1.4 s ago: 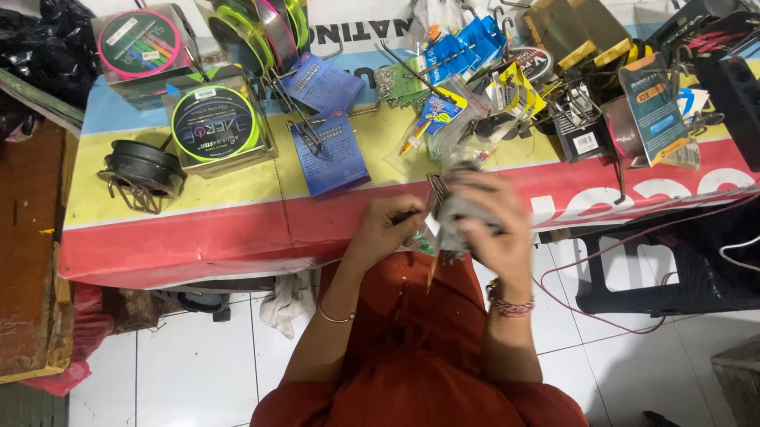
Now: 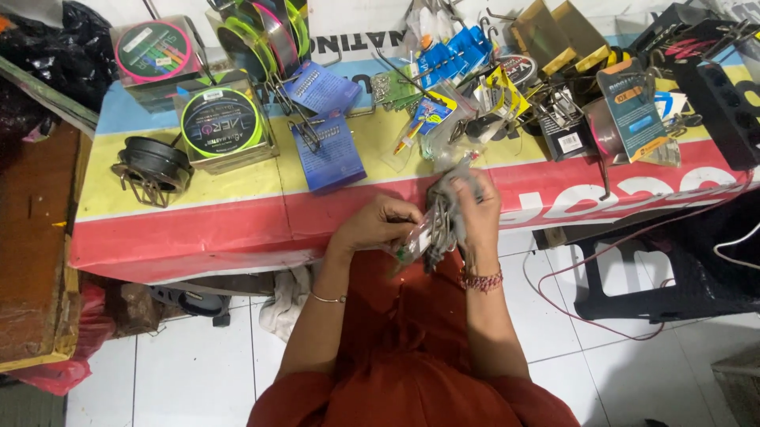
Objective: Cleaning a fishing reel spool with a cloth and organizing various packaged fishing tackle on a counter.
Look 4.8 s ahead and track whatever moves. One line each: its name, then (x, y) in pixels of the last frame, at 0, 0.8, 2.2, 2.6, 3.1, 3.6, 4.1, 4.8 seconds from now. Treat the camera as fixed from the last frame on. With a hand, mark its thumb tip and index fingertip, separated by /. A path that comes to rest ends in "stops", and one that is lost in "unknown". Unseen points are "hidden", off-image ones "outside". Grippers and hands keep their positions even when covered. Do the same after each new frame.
grey cloth: (456, 199) (453, 205) (454, 201) (461, 184) (466, 186) (454, 204) (476, 189) (542, 182)
metal display hook with clear tackle bags: (424, 234) (419, 234) (421, 233) (425, 229) (426, 229) (431, 231) (444, 223) (440, 186)
left hand: (418, 230)/(419, 233) (422, 220)/(419, 227) (420, 217)/(425, 221) (423, 221)/(428, 225) (421, 217)/(422, 225) (427, 197)/(429, 197) (438, 221)/(439, 153) (433, 148)/(429, 122)
right hand: (450, 180)/(454, 173) (448, 178)/(452, 161) (453, 182)/(454, 170) (462, 160)/(456, 151) (482, 168)/(480, 153) (440, 195)/(449, 170) (469, 171)/(465, 163) (569, 168)/(561, 160)

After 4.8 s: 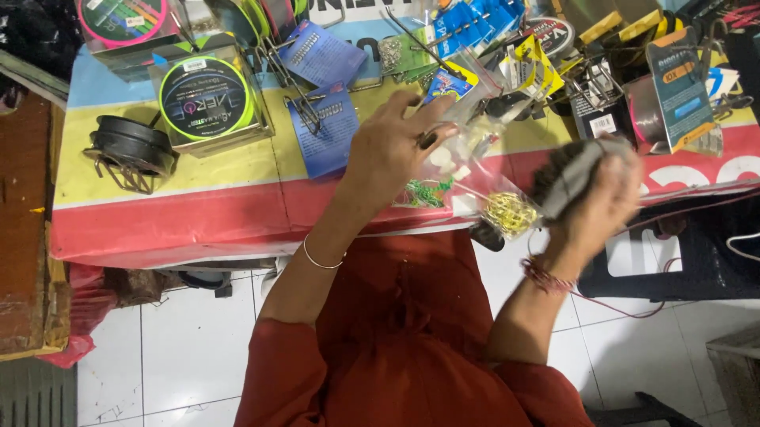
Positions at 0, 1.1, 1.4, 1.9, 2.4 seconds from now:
grey cloth: (575, 176) (486, 202) (495, 199) (453, 175) (453, 174)
metal display hook with clear tackle bags: (457, 178) (449, 142) (445, 139) (460, 118) (464, 117)
left hand: (451, 133)/(448, 102) (454, 161)/(449, 116) (424, 112)/(429, 95) (442, 129)/(455, 121) (430, 121)/(440, 122)
right hand: (611, 162)/(600, 150) (475, 189)/(470, 167) (488, 179)/(501, 153) (440, 153)/(451, 144) (439, 155)/(444, 149)

